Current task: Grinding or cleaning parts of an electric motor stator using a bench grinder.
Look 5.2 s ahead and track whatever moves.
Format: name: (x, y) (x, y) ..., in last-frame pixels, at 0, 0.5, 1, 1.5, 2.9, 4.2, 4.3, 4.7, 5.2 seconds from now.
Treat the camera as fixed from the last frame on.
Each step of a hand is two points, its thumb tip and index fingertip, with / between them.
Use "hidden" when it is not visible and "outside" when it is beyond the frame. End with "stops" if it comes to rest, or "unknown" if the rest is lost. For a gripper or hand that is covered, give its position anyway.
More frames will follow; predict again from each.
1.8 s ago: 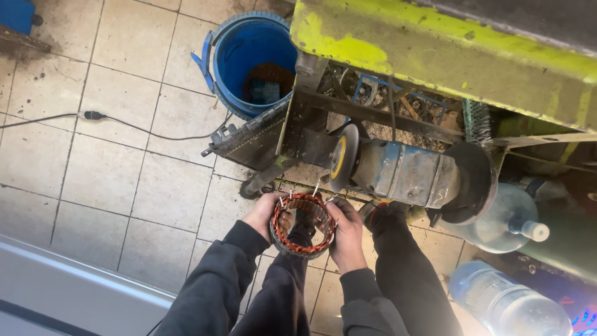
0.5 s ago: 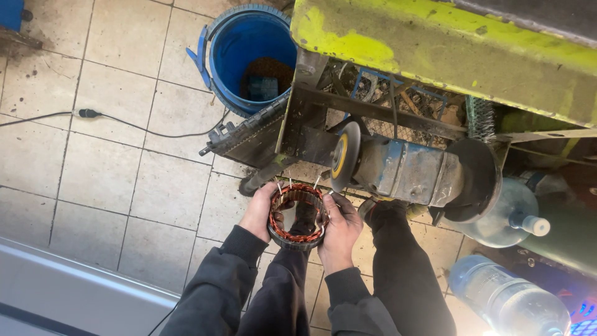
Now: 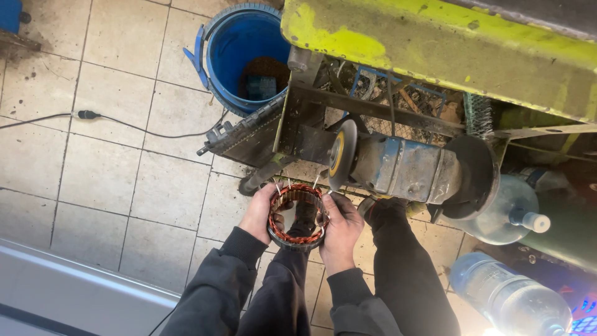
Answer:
copper-wound motor stator: (298, 217) (299, 242) (302, 241) (300, 226) (311, 254) (303, 244) (306, 244) (326, 238) (337, 233)
left hand: (274, 185)/(285, 189) (272, 210)/(277, 221) (269, 217)/(276, 221) (279, 214)/(276, 205) (286, 224)/(305, 225) (280, 222)/(301, 217) (283, 219)/(304, 219) (306, 209)/(327, 209) (299, 206)/(311, 206)
right hand: (327, 197)/(329, 194) (324, 214)/(327, 207) (325, 210)/(328, 202) (327, 201)/(327, 196) (340, 214)/(334, 205) (326, 217)/(326, 207) (328, 217)/(325, 221) (325, 241)/(317, 231) (327, 241)/(324, 232)

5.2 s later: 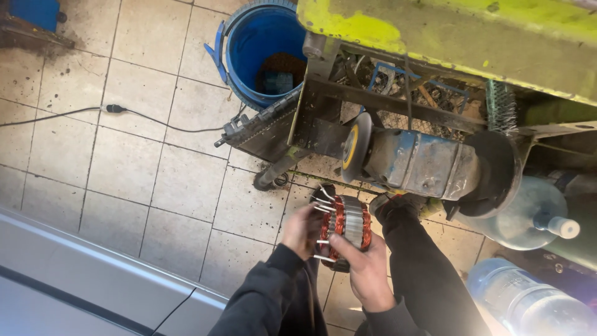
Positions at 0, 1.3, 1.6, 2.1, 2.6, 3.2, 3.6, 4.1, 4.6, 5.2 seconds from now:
copper-wound motor stator: (344, 233) (354, 227) (355, 227) (355, 229) (359, 243) (376, 248) (381, 249) (348, 233) (324, 233) (337, 227)
left hand: (308, 205)/(320, 206) (352, 194)/(353, 194) (352, 195)/(354, 195) (345, 208)/(346, 205) (328, 242)/(331, 230) (327, 240)/(332, 229) (322, 236)/(332, 227) (329, 215)/(331, 209) (289, 186)/(294, 187) (286, 194)/(295, 203)
right hand: (333, 240)/(330, 231) (352, 211)/(352, 204) (353, 212)/(353, 205) (348, 228)/(348, 218) (318, 264)/(326, 250) (327, 256)/(337, 247) (332, 253)/(341, 242) (330, 240)/(335, 229) (346, 215)/(337, 211) (358, 202)/(347, 202)

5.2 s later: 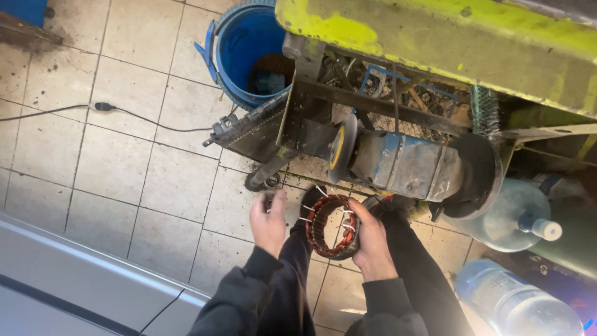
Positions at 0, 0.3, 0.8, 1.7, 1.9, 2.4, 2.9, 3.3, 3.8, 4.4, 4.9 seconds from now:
copper-wound motor stator: (333, 227) (336, 234) (344, 229) (345, 225) (344, 227) (337, 233) (332, 232) (313, 221) (311, 219) (312, 225) (310, 220)
left hand: (283, 194)/(292, 203) (331, 203)/(329, 198) (340, 192)/(338, 192) (340, 188)/(337, 186) (339, 192)/(336, 188) (329, 192)/(325, 189) (335, 194)/(331, 191) (332, 189)/(328, 189) (327, 187)/(324, 186) (327, 195)/(328, 187) (323, 187)/(322, 183)
right hand: (354, 202)/(343, 202) (355, 204)/(347, 204) (366, 207)/(353, 204) (373, 199)/(360, 201) (372, 202)/(361, 204) (363, 208)/(353, 211) (358, 214)/(345, 215) (341, 213)/(318, 199) (339, 209)/(316, 198) (342, 212)/(331, 225) (338, 207)/(318, 206)

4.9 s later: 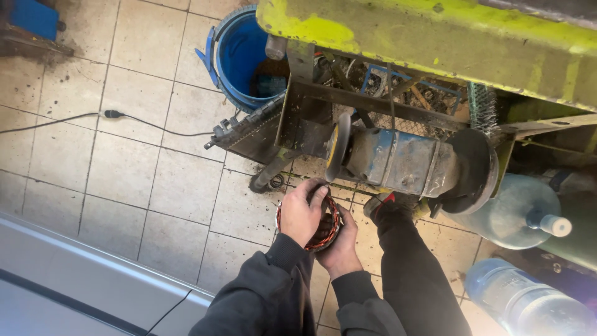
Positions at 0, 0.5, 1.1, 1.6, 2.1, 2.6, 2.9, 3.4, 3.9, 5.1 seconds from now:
copper-wound motor stator: (312, 221) (311, 219) (311, 220) (320, 220) (323, 222) (316, 229) (300, 223) (298, 218) (296, 207) (298, 232)
left hand: (323, 188)/(322, 184) (324, 185)/(324, 184) (322, 186)/(322, 184) (325, 188)/(323, 186) (326, 189)/(325, 187) (281, 217)/(276, 210) (276, 211)/(286, 216) (278, 194)/(278, 210) (278, 183)/(277, 197) (276, 211)/(282, 218)
right hand: (340, 208)/(320, 207) (339, 206)/(316, 197) (339, 206)/(315, 198) (349, 206)/(333, 203) (352, 207)/(339, 205) (347, 223)/(326, 208) (335, 226)/(316, 221) (329, 200)/(329, 202) (329, 192)/(326, 193) (344, 208)/(334, 208)

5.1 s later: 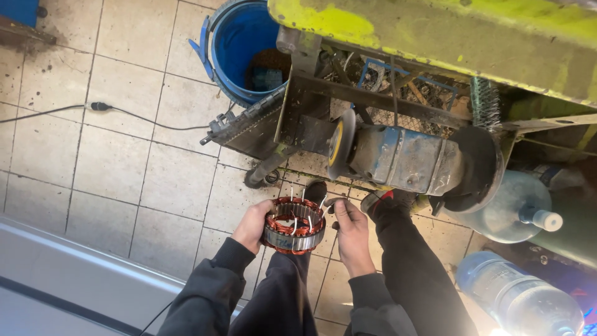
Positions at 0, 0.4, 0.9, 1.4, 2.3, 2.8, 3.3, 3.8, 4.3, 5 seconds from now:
copper-wound motor stator: (294, 226) (304, 222) (292, 215) (294, 218) (294, 228) (307, 217) stops
left hand: (271, 205)/(277, 212) (279, 205)/(287, 207) (275, 207)/(272, 199) (288, 224)/(269, 213) (259, 204)/(270, 206) (277, 195)/(283, 188) (277, 191)/(283, 184) (277, 192)/(283, 184) (275, 193)/(285, 187) (271, 195)/(281, 189)
right hand: (341, 202)/(330, 202) (342, 199)/(341, 196) (320, 204)/(324, 191) (329, 197)/(329, 192) (329, 201)/(317, 192) (325, 186)/(326, 185) (325, 180)/(327, 180) (326, 182)/(328, 181) (326, 181)/(329, 181) (322, 184)/(324, 181)

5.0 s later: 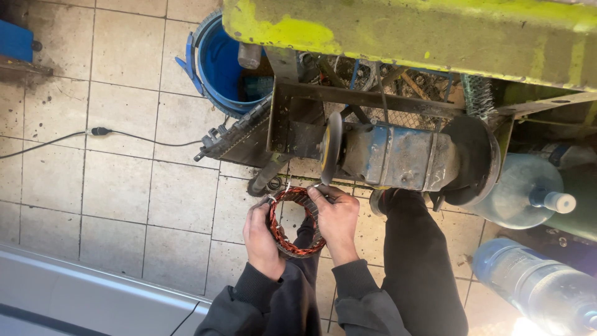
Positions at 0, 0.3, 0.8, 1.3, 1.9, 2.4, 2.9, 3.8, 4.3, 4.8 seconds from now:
copper-wound motor stator: (298, 222) (295, 229) (297, 253) (298, 244) (330, 248) (326, 242) (310, 221) (309, 221) stops
left hand: (261, 206)/(271, 199) (258, 211)/(267, 206) (265, 227)/(272, 232) (266, 225)/(272, 232) (292, 202)/(313, 200) (325, 197)/(333, 196) (317, 183)/(315, 180) (314, 183)/(312, 179) (313, 183)/(311, 180) (306, 189)/(306, 185)
right hand: (311, 190)/(313, 186) (312, 197)/(315, 193) (331, 208)/(317, 217) (339, 197)/(320, 202) (352, 215)/(342, 219) (355, 211)/(331, 217) (334, 193)/(311, 196) (331, 189)/(311, 193) (330, 190)/(311, 193) (330, 192)/(312, 201)

